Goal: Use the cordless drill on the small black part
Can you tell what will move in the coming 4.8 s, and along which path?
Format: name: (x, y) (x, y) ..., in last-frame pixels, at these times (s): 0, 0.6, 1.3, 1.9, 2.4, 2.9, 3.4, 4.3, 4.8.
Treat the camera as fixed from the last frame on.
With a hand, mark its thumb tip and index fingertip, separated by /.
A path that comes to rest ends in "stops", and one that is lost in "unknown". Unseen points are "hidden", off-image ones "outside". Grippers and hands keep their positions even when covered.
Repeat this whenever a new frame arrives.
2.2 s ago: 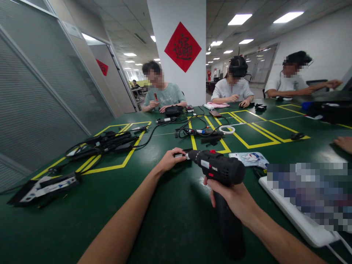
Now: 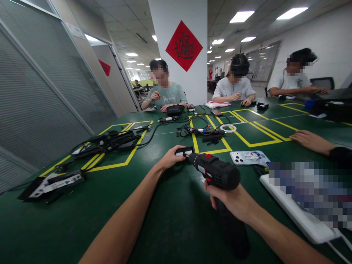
black and red cordless drill: (220, 180) (222, 178) (212, 173) stops
left hand: (185, 158)/(186, 148) (185, 158)/(186, 148) (185, 154)/(186, 145) (184, 152)/(184, 143) (183, 154)/(185, 144) (184, 154)/(185, 144) (184, 152)/(186, 149) stops
right hand: (208, 188)/(206, 191) (209, 187)/(207, 189) (200, 182)/(198, 181) (198, 178)/(196, 177) (200, 180)/(199, 179) (200, 180)/(199, 179) (201, 180)/(200, 178) (199, 180)/(198, 181) (199, 180)/(198, 181)

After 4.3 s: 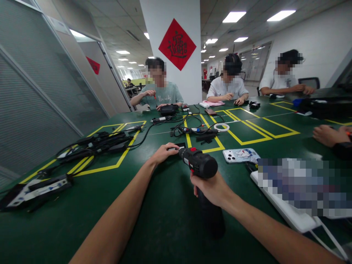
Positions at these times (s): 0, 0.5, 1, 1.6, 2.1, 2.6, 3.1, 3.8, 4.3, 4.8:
black and red cordless drill: (202, 170) (202, 170) (202, 171) (204, 170) (204, 169) (203, 170) (202, 170) (204, 170) (209, 170) (211, 170)
right hand: (191, 179)/(189, 180) (191, 179)/(189, 181) (191, 179)/(190, 181) (192, 177)/(191, 176) (191, 177)/(192, 176) (192, 178)/(191, 178) (191, 178)/(190, 181) (190, 177)/(190, 178) (195, 179)/(193, 177) (198, 180)/(196, 180)

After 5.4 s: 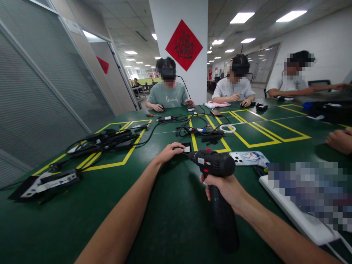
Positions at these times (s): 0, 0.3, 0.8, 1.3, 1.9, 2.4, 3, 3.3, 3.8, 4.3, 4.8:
right hand: (204, 180)/(202, 180) (205, 181)/(202, 181) (204, 182)/(202, 183) (203, 182)/(201, 183) (198, 183)/(199, 180) (200, 187)/(200, 184) (202, 187)/(201, 183) (201, 187)/(200, 183) (201, 187)/(200, 182) (201, 186)/(202, 186) (202, 185)/(200, 187)

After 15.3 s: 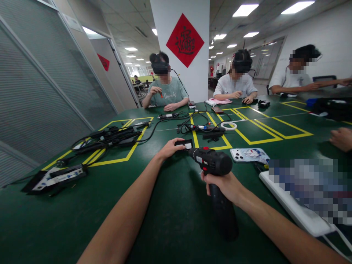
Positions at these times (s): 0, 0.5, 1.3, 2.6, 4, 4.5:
right hand: (205, 179)/(202, 180) (204, 179)/(202, 180) (203, 179)/(200, 180) (201, 180)/(197, 168) (203, 181)/(201, 177) (204, 180)/(201, 176)

